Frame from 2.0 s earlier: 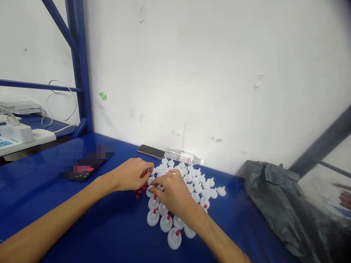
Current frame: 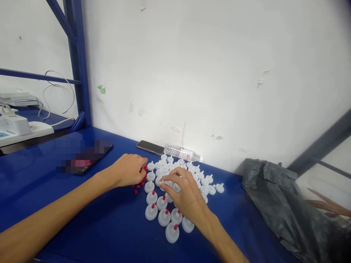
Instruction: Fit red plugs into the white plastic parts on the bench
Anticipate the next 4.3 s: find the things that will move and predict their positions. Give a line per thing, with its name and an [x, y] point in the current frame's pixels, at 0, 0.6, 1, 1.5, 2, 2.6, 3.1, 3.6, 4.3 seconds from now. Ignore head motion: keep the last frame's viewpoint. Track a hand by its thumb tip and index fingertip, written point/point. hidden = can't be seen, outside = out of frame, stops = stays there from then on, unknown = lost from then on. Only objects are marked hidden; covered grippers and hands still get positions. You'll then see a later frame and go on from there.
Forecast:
white plastic nozzle cap: [169, 197] [170, 196] [168, 183] [169, 178] [178, 187] [169, 197] [170, 194] stops
white plastic nozzle cap: hidden [179, 202] [179, 202] [179, 202] [179, 202] [179, 202] [179, 202] [185, 182] [175, 186]
left hand: [140, 168]/[139, 172] [147, 165]/[145, 171] [160, 176]/[156, 180] [164, 177]/[157, 184] [148, 160]/[143, 166] [144, 166]/[145, 172] [143, 168]/[143, 173] [154, 165]/[153, 171] [168, 184]/[163, 191]
right hand: [160, 184]/[157, 183] [167, 188]/[167, 186] [171, 183]/[167, 183] [166, 182]/[162, 173] [177, 181]/[177, 183] [171, 190]/[171, 189] [172, 193]/[170, 188] [181, 182]/[181, 183] [166, 191]/[162, 172]

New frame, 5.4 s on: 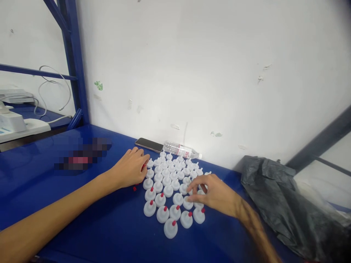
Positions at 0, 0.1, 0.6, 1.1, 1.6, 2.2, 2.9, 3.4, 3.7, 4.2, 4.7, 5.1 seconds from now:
white plastic nozzle cap: [188, 203] [188, 202] [179, 181] [174, 183] [194, 191] [188, 199] stops
white plastic nozzle cap: [199, 204] [199, 204] [199, 204] [199, 204] [199, 204] [199, 202] [174, 191] [185, 177] [211, 184] [202, 194] hidden hidden
white plastic nozzle cap: [199, 215] [199, 215] [199, 215] [199, 215] [199, 215] [199, 215] [199, 215] [199, 215] [199, 215] [199, 215] [200, 203] [180, 198]
left hand: [142, 164]/[143, 167] [143, 163]/[145, 167] [164, 177]/[163, 177] [163, 176]/[153, 190] [140, 161]/[139, 167] [147, 154]/[141, 164] [166, 186]/[161, 192] [163, 170]/[151, 184] [143, 157]/[138, 163] [138, 163]/[140, 168] [150, 167]/[153, 174] [167, 190]/[167, 195]
right hand: [184, 199]/[184, 197] [187, 201]/[188, 201] [172, 184]/[172, 175] [169, 182]/[168, 174] [188, 187]/[191, 188] [198, 207]/[200, 201] [164, 193]/[167, 185] [184, 177]/[178, 179] [206, 178]/[206, 180] [203, 202]/[201, 195] [194, 201]/[198, 203] [169, 202]/[177, 192]

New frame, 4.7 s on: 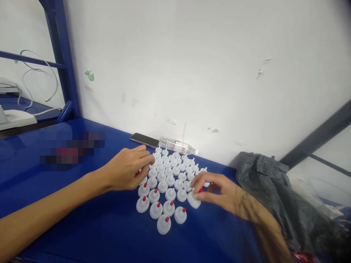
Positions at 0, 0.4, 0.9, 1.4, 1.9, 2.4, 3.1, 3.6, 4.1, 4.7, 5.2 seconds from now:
white plastic nozzle cap: [194, 199] [174, 194] [169, 205] [199, 187] [194, 215] stops
white plastic nozzle cap: [144, 191] [144, 191] [144, 191] [144, 191] [144, 191] [144, 190] [162, 180] [162, 172] [179, 159] [144, 193] [142, 193]
left hand: [144, 163]/[147, 169] [160, 187]/[160, 191] [158, 204]/[150, 216] [137, 157]/[133, 164] [139, 165]/[134, 170] [145, 184]/[135, 191] [152, 173]/[147, 184] [159, 163]/[142, 173] unknown
right hand: [188, 197]/[192, 199] [162, 198]/[171, 188] [150, 221]/[165, 199] [193, 187]/[194, 188] [195, 213]/[192, 207] [178, 185]/[180, 192] [155, 187]/[155, 173] [159, 175]/[155, 166] [177, 158]/[172, 152] [142, 189]/[140, 189] [155, 194]/[154, 193]

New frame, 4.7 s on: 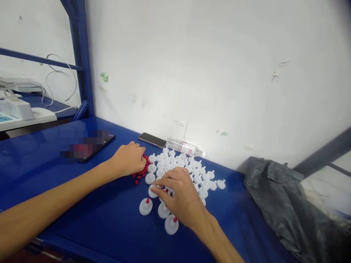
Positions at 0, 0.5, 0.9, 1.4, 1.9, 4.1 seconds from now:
white plastic nozzle cap: [164, 195] [164, 196] [175, 173] [174, 181] [198, 166] hidden
white plastic nozzle cap: [164, 210] [164, 210] [164, 210] [164, 210] [164, 210] [163, 195]
left hand: [140, 156]/[140, 158] [143, 151]/[144, 156] [156, 155]/[153, 162] [167, 179]/[158, 186] [153, 148]/[141, 161] unknown
right hand: [150, 187]/[149, 187] [162, 193]/[162, 192] [175, 172]/[175, 174] [161, 183]/[167, 175] [193, 164]/[190, 166] [160, 197]/[151, 192]

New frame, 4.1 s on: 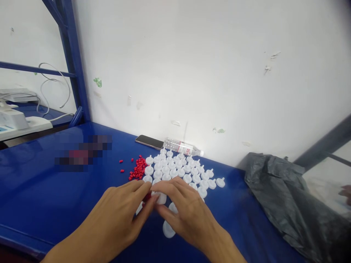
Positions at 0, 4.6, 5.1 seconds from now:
white plastic nozzle cap: [160, 197] [159, 214] [159, 214]
white plastic nozzle cap: hidden [175, 196] [172, 209]
right hand: [155, 199]/[145, 195] [175, 193]/[175, 194] [181, 214]/[179, 203]

